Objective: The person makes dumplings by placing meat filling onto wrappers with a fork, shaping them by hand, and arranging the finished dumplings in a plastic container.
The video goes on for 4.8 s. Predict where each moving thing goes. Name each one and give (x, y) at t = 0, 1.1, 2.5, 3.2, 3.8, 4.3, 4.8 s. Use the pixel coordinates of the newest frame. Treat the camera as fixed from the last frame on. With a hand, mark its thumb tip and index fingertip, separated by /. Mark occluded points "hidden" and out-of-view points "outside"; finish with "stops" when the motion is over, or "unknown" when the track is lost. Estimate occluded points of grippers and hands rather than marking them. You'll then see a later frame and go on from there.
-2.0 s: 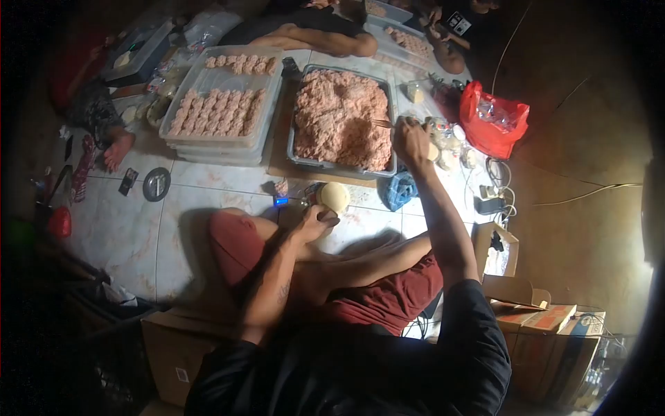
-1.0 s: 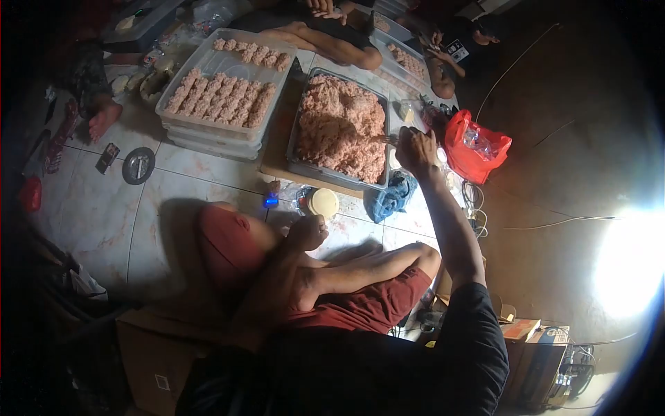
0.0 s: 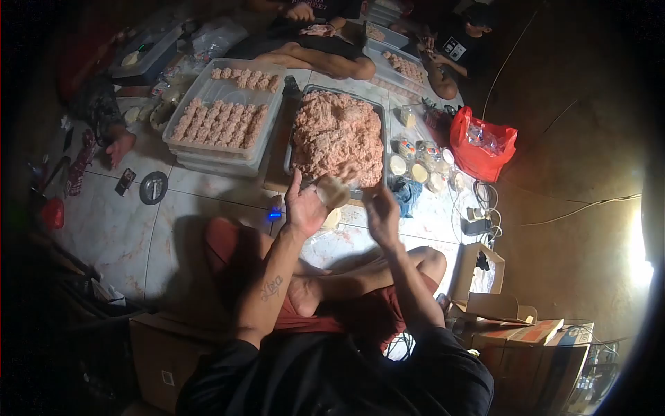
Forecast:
metal fork: (359, 187) (331, 227) (337, 227) (352, 198) (377, 191) (352, 222) (387, 172)
dumpling wrapper with meat filling: (332, 191) (316, 213) (311, 217) (320, 238) (323, 227) (327, 228) (321, 227)
left hand: (297, 171)/(336, 175) (282, 189)/(319, 190) (278, 196)/(320, 196) (293, 202)/(332, 201) (295, 197)/(328, 204) (312, 203)/(335, 207) (307, 205)/(325, 213)
right hand: (363, 199)/(364, 196) (346, 237)/(341, 230) (352, 240)/(347, 232) (360, 216)/(361, 215) (384, 204)/(383, 203) (367, 220)/(363, 224) (393, 177)/(393, 170)

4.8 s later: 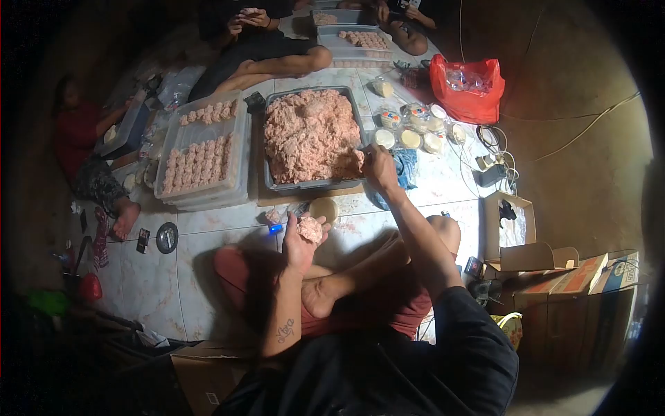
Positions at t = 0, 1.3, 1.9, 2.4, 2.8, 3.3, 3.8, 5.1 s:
metal fork: (363, 152) (330, 227) (327, 228) (331, 229) (320, 235) (324, 234) (340, 227) (334, 224)
dumpling wrapper with meat filling: (310, 229) (297, 215) (293, 214) (295, 216) (306, 226) (310, 225) (294, 221) (295, 219)
left hand: (287, 213)/(311, 214) (326, 214)/(314, 207) (325, 224)/(309, 215) (318, 224)/(302, 218) (329, 239)/(313, 216) (332, 229)/(318, 220) (323, 234)/(305, 194) (317, 221)/(302, 211)
right hand: (371, 156)/(368, 148) (336, 234)/(328, 237) (334, 243)/(324, 245) (339, 244)/(331, 246) (333, 246)/(323, 243) (333, 247)/(326, 244) (346, 244)/(336, 244) (357, 233)/(352, 227)

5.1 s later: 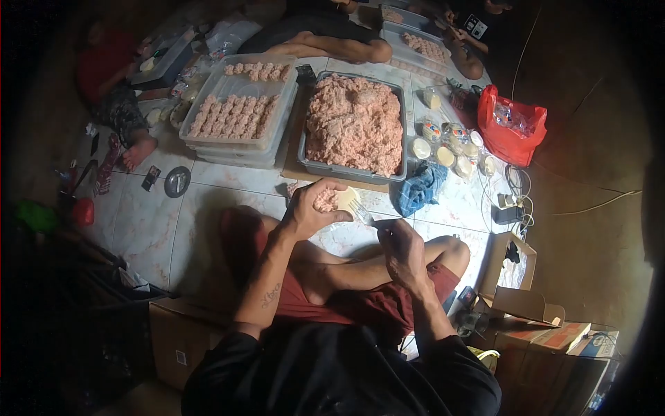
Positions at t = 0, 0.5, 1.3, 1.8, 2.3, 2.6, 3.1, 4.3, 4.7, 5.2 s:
metal fork: (365, 216) (378, 165) (353, 210) (348, 210) (353, 209) (355, 208) (385, 157) hidden hidden hidden
dumpling wrapper with meat filling: (326, 200) (332, 205) (332, 203) (328, 206) (325, 202) (320, 204) (299, 191) (207, 96) (204, 100) (204, 101)
left hand: (348, 208)/(335, 194) (349, 223)/(338, 203) (354, 216)/(344, 195) (345, 218)/(335, 200) (343, 214)/(333, 201) (336, 214)/(332, 201) (307, 183)/(313, 187) (215, 169)/(222, 168) stops
right hand: (385, 232)/(381, 224) (389, 181)/(390, 178) (377, 217)/(377, 215) (372, 217)/(372, 218) (371, 218)/(372, 220) (373, 219)/(372, 218) (389, 158)/(391, 159) (217, 90)/(220, 89) (217, 93)/(219, 92) (267, 182)/(270, 170)

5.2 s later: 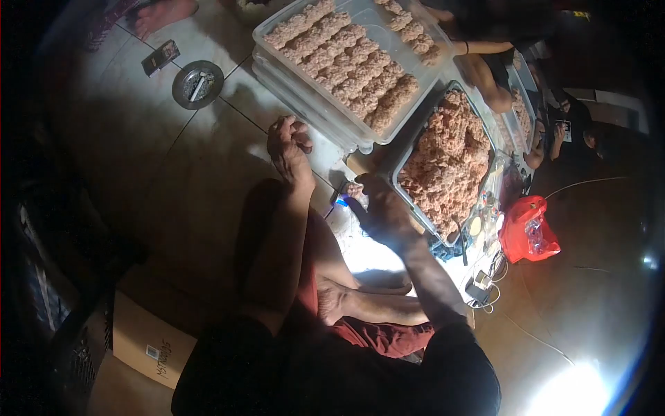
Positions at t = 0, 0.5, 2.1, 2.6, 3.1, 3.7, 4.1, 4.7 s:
small pink dumpling: (353, 190) (350, 159) hidden hidden hidden hidden hidden hidden
blue cloth: (447, 249) (447, 249) (447, 249) (446, 248) (476, 270) (492, 277) (488, 298) (477, 280)
left hand: (281, 120)/(291, 120) (277, 123)/(287, 122) (286, 116)/(297, 115) (362, 190)/(395, 207) (497, 305)/(497, 280) (485, 305)/(479, 279) (509, 245)/(510, 221) (413, 288)/(419, 273)
right hand: (351, 192)/(360, 177) (358, 177)/(353, 154) (505, 104)/(496, 96) (448, 255)/(476, 248) (486, 282)/(484, 273) (482, 271)/(481, 260) (490, 297)/(490, 281) (473, 269)/(483, 271)

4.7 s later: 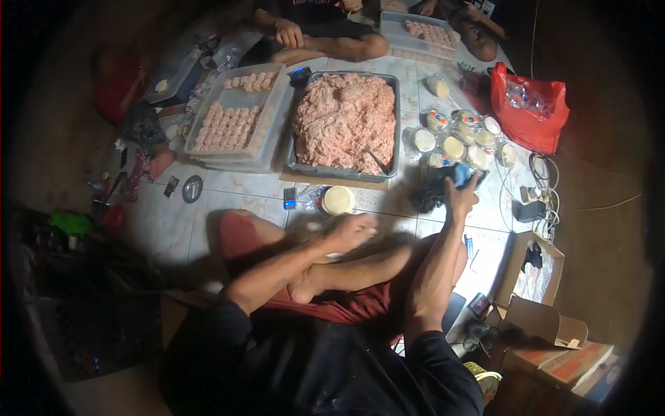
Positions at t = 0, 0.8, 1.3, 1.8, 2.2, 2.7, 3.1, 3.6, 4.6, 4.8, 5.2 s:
metal fork: (376, 160) (371, 132) (355, 151) (360, 151) (367, 148) (369, 140) (358, 122) (370, 139) (324, 188) (314, 184) (333, 172)
dumpling wrapper with meat filling: (338, 200) (337, 198) (336, 199) (327, 200) (325, 201) (332, 202) (322, 201) (326, 203) (304, 185) (307, 185) (310, 177)
blue cloth: (447, 183) (444, 198) stops
left hand: (373, 234)/(376, 218) (335, 208)/(331, 207) (337, 206)/(333, 207) (318, 189)/(319, 189) (321, 193)/(329, 192) (328, 193)/(331, 190) (319, 193)/(326, 191) (314, 182)/(335, 188) (278, 162)/(312, 159) (288, 161)/(318, 157) (314, 176)/(320, 158)
right hand: (453, 180)/(474, 175) (377, 133)/(383, 135) (363, 150)/(367, 154) (371, 154)/(377, 156) (381, 147)/(387, 149) (370, 140)/(373, 144) (368, 124)/(370, 127) (379, 143)/(381, 141) (343, 203)/(342, 198) (336, 198)/(337, 194) (347, 185)/(349, 184)

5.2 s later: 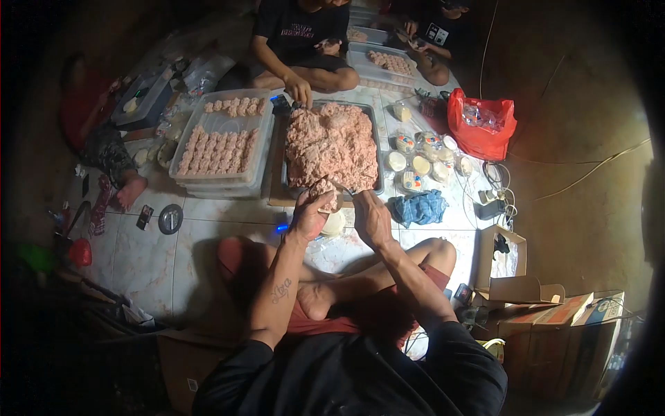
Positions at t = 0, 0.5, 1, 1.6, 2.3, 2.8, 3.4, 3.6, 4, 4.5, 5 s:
metal fork: (345, 190) (367, 167) (346, 194) (334, 203) (343, 217) (340, 227) (344, 203) (357, 181) (366, 171) (353, 198) (353, 178)
dumpling wrapper with meat filling: (324, 196) (331, 194) (335, 206) (323, 214) (319, 213) (317, 216) (323, 215) (328, 218) (325, 205) (329, 204) (329, 192)
left hand: (330, 194)/(332, 178) (321, 178)/(338, 173) (309, 181)/(345, 185) (291, 186)/(336, 189) (291, 190)/(331, 196) (288, 197)/(324, 199) (298, 190)/(334, 195) (305, 185)/(341, 192) (289, 181)/(330, 179) (292, 182)/(329, 178) (296, 169)/(332, 165)
right hand: (358, 201)/(360, 200) (377, 171)/(378, 170) (360, 202)/(356, 198) (360, 209)/(351, 203) (365, 225)/(353, 216) (354, 234)/(350, 230) (358, 211)/(356, 207) (371, 188)/(370, 186) (380, 180)/(380, 180) (364, 206)/(363, 203) (364, 189)/(364, 188)

